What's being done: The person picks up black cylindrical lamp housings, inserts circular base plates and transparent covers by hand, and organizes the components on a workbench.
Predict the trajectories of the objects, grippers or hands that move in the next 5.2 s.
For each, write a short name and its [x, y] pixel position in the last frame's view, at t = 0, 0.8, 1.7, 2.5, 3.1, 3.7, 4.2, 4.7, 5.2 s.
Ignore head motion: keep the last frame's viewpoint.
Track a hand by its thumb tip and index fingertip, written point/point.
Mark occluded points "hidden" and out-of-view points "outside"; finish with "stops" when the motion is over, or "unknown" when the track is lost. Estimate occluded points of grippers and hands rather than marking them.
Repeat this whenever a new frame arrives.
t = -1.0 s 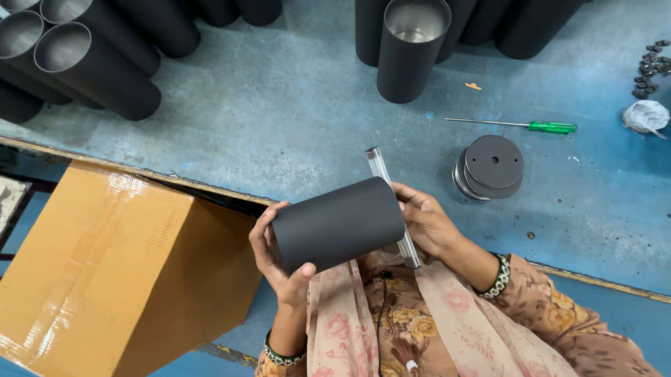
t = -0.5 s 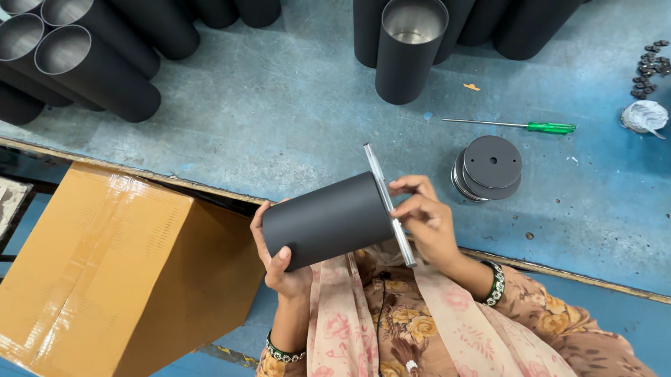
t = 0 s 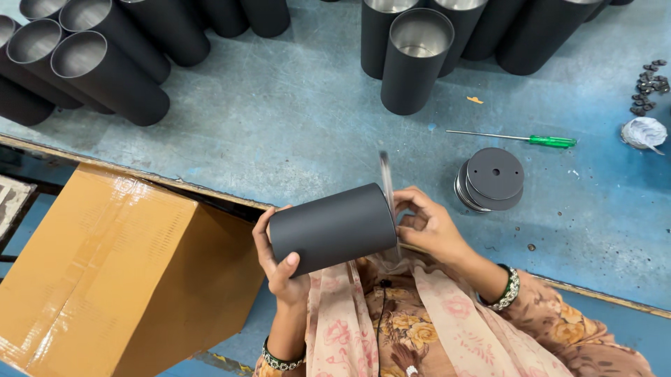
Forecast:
black cylindrical lamp housing: [332, 228] [348, 217] [319, 219] [318, 224] [381, 137] [397, 140] [433, 87] [435, 37] [442, 0]
flat metal bar: [390, 207] [461, 199] [553, 168] [591, 179] [589, 199] [586, 197] stops
silver circular base plate: hidden [431, 188] [481, 185] [470, 151] stops
black cylindrical lamp housing: [414, 62] [414, 62] [414, 62] [414, 62] [414, 62] [414, 62] [414, 62] [394, 1] outside
black cylindrical lamp housing: [377, 37] [377, 37] [377, 37] [377, 37] [377, 37] [377, 37] [377, 37] [377, 37] outside
left hand: [293, 256]/[272, 209] [300, 230]/[302, 199] [269, 238]/[276, 208] [272, 241]/[269, 209] [403, 149]/[390, 100] [419, 182]/[362, 128] [446, 138]/[391, 69] [447, 88]/[382, 25] [449, 54]/outside
right hand: [397, 229]/[388, 201] [434, 185]/[440, 173] [550, 170]/[540, 154] [610, 167]/[593, 158] [605, 190]/[589, 178] [607, 188]/[588, 176] [608, 186]/[587, 173] stops

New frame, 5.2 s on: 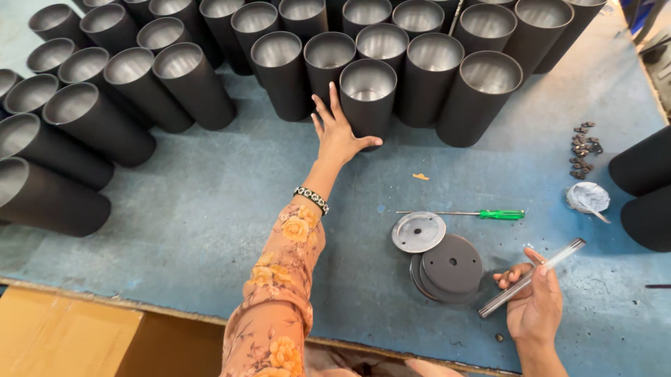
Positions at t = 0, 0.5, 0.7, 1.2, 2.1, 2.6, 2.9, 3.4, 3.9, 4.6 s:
black cylindrical lamp housing: [367, 103] [393, 53] [396, 40] [444, 17] hidden hidden hidden hidden hidden hidden
flat metal bar: [532, 278] [533, 278] [531, 284] [527, 286] [504, 277] [488, 269] [491, 272] [494, 277] [487, 275] [478, 269]
black cylindrical lamp housing: [328, 68] [356, 31] [354, 25] [372, 27] stops
black cylindrical lamp housing: [195, 86] [195, 86] [195, 86] [195, 86] [195, 86] [195, 86] [195, 86] [202, 94] [209, 103] [252, 255]
black cylindrical lamp housing: [149, 90] [149, 90] [149, 90] [149, 90] [149, 90] [149, 90] [149, 90] [145, 97] [147, 106] [201, 222]
black cylindrical lamp housing: [168, 42] [168, 42] [168, 42] [168, 42] [168, 42] [168, 42] [168, 42] [176, 51] [179, 63] [264, 197]
left hand: [382, 146]/[326, 86] [402, 93]/[358, 46] [407, 75]/[364, 33] [415, 63]/[419, 29] [216, 259]/[220, 257] [193, 226]/[185, 215] [161, 104]/[122, 87] [169, 82]/[155, 55] [171, 86]/[169, 70] [229, 232]/[234, 208]
right hand: [545, 267]/[527, 251] [545, 273]/[529, 254] [540, 280]/[525, 261] [538, 278]/[525, 260] [503, 273]/[509, 253] [485, 262]/[494, 253] [487, 266]/[498, 255] [491, 277]/[504, 260] [484, 269]/[498, 255] [478, 262]/[489, 248]

